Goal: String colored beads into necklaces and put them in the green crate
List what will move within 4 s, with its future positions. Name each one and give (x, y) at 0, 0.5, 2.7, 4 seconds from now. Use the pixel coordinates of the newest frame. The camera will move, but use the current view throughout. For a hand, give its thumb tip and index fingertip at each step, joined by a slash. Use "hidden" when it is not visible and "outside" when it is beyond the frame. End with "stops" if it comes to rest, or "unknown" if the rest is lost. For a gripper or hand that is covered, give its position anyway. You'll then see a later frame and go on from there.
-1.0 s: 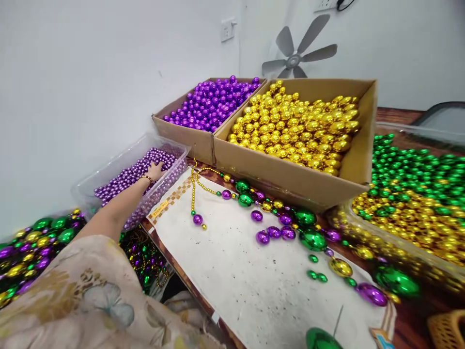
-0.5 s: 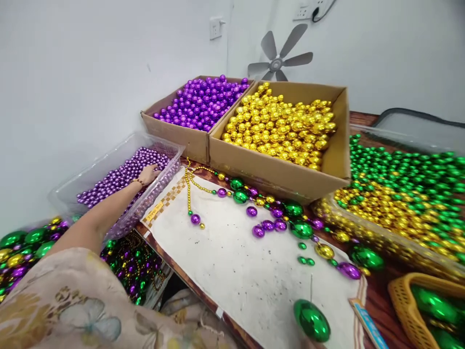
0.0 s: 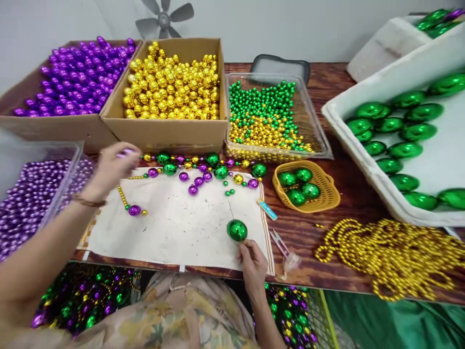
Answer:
large green bead: (237, 230) (236, 234) (246, 234) (263, 206)
handful of small purple beads: (125, 153) hidden (213, 188) (213, 188)
left hand: (142, 154)/(142, 155) (227, 193)/(227, 185) (305, 91)/(298, 94) (234, 183)/(231, 186)
right hand: (241, 242)/(240, 247) (244, 245)/(239, 249) (257, 246)/(250, 257) (260, 220)/(260, 222)

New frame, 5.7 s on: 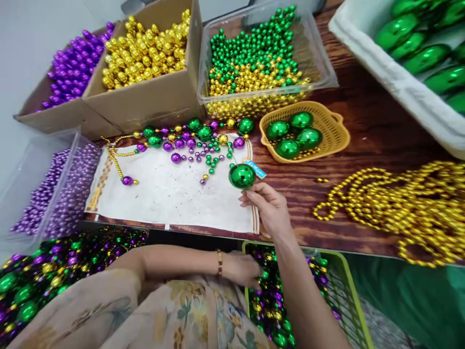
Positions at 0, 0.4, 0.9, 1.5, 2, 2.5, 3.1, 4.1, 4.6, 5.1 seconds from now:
long beading needle: (235, 161) (229, 178) (204, 191) (186, 196) (186, 196) (186, 197) hidden hidden hidden hidden
large green bead: (242, 175) (232, 196) (201, 209) (181, 212) (182, 214) (182, 213) (167, 201) hidden hidden (136, 182)
small purple bead: (202, 181) (202, 181) (188, 179) (166, 176) (166, 178) (165, 180) hidden hidden hidden hidden
left hand: (278, 297)/(256, 288) (192, 178)/(193, 177) (188, 178)/(189, 176) (164, 176)/(169, 171) (165, 177)/(170, 171) (164, 179)/(170, 174) (183, 183)/(191, 187) (160, 182)/(160, 181) (150, 183)/(154, 184) (172, 162)/(171, 155)
right hand: (247, 192)/(248, 195) (237, 210)/(237, 213) (210, 224)/(212, 229) (197, 228)/(196, 235) (198, 229)/(198, 236) (197, 229)/(198, 238) (190, 209)/(194, 209) unknown

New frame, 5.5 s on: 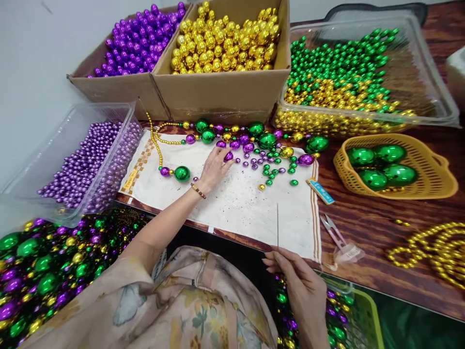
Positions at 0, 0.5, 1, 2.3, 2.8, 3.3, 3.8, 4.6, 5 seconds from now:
long beading needle: (278, 226) (258, 215) (259, 218) (257, 210) (255, 207) (254, 203) (252, 200) (247, 209) (245, 207)
medium purple bead: (228, 157) (244, 187) (244, 183) (230, 159) stops
medium gold bead: hidden hidden hidden hidden hidden hidden (219, 160) (234, 171) (237, 171)
left hand: (237, 161)/(234, 152) (245, 185)/(245, 178) (243, 181)/(246, 174) (214, 104)/(214, 100) (208, 77)/(213, 64) unknown
right hand: (276, 253)/(272, 248) (266, 243)/(260, 239) (271, 249)/(263, 244) (266, 238)/(260, 234) unknown

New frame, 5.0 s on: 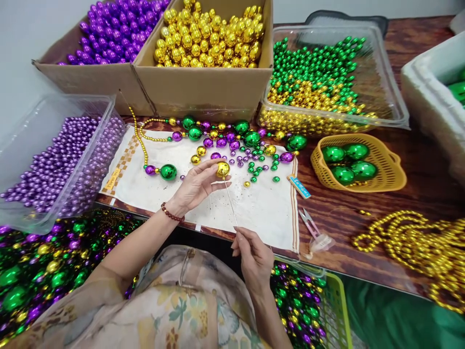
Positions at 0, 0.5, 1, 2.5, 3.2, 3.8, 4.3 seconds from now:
medium gold bead: (222, 169) (228, 177) (229, 179) (221, 177) (217, 174) (215, 166) (222, 176)
left hand: (220, 166)/(224, 162) (228, 179)/(232, 167) (229, 186)/(233, 170) (224, 183)/(224, 167) (217, 178)/(223, 163) (216, 165)/(221, 156) (225, 181)/(229, 165)
right hand: (238, 233)/(232, 229) (234, 227)/(227, 223) (238, 230)/(230, 227) (231, 227)/(226, 226) (228, 224)/(223, 224) (227, 230)/(222, 230) (226, 226)/(221, 225)

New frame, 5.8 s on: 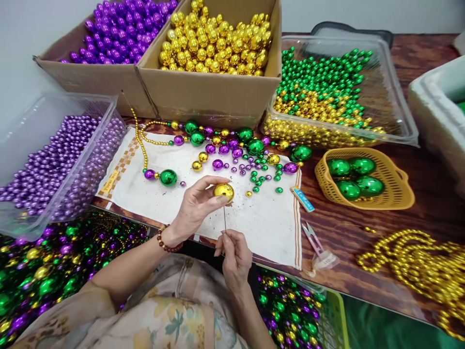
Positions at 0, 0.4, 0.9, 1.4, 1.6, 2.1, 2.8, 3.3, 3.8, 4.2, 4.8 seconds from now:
long beading needle: (225, 216) (236, 210) (232, 211) (264, 198) (262, 184) (265, 210) (233, 221) (233, 220) (235, 221) (231, 220) (233, 207)
medium gold bead: (223, 193) (193, 153) (191, 154) stops
medium gold bead: (203, 157) (203, 157) (209, 155) (249, 203) (265, 228) (260, 217) (249, 199) (251, 200) (263, 214) (257, 210) (243, 206)
left hand: (228, 198)/(228, 184) (195, 156)/(197, 150) (205, 160)/(203, 155) (234, 201)/(235, 191) (249, 225)/(260, 210) (243, 214)/(249, 199) (231, 184)/(235, 175) (233, 184)/(238, 175) (240, 207)/(242, 188) (236, 203)/(238, 185) (237, 208)/(236, 187)
right hand: (226, 236)/(219, 236) (242, 238)/(238, 239) (240, 238)/(235, 238) (258, 223)/(253, 227) (259, 213)/(255, 216) (256, 238)/(252, 237) (235, 252)/(229, 252) (235, 250)/(229, 250) (233, 242)/(227, 241) (232, 242)/(225, 241) (233, 231)/(229, 229)

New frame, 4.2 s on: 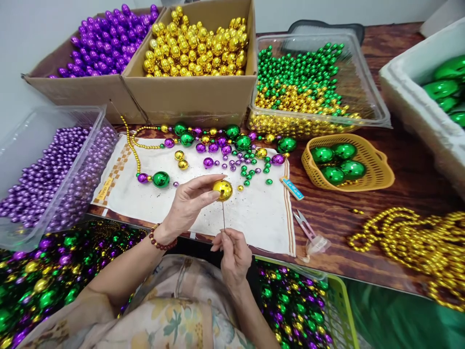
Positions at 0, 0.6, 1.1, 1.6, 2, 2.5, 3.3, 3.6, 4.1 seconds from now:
long beading needle: (223, 213) (223, 200) (247, 197) (258, 196) (256, 201) (243, 209) (230, 200) (229, 202) (244, 200)
medium gold bead: (222, 190) (222, 193) (246, 213) (257, 214) (258, 218) (250, 230) (233, 213) (233, 219) (244, 223)
small green bead: (246, 183) (246, 183) (246, 183) (243, 176) (241, 170) (231, 182) (232, 204) (232, 210) (244, 212)
left hand: (220, 194)/(221, 177) (221, 199)/(220, 179) (246, 213)/(247, 203) (247, 186)/(250, 183) (244, 175)/(242, 173) (233, 178)/(234, 176) (233, 201)/(232, 200) (233, 208)/(233, 206) (219, 180)/(221, 175)
right hand: (225, 234)/(218, 235) (224, 223)/(220, 222) (246, 224)/(244, 225) (258, 228)/(256, 230) (259, 231)/(257, 236) (256, 244)/(253, 249) (235, 229)/(235, 231) (233, 235)/(233, 235) (243, 236)/(242, 239)

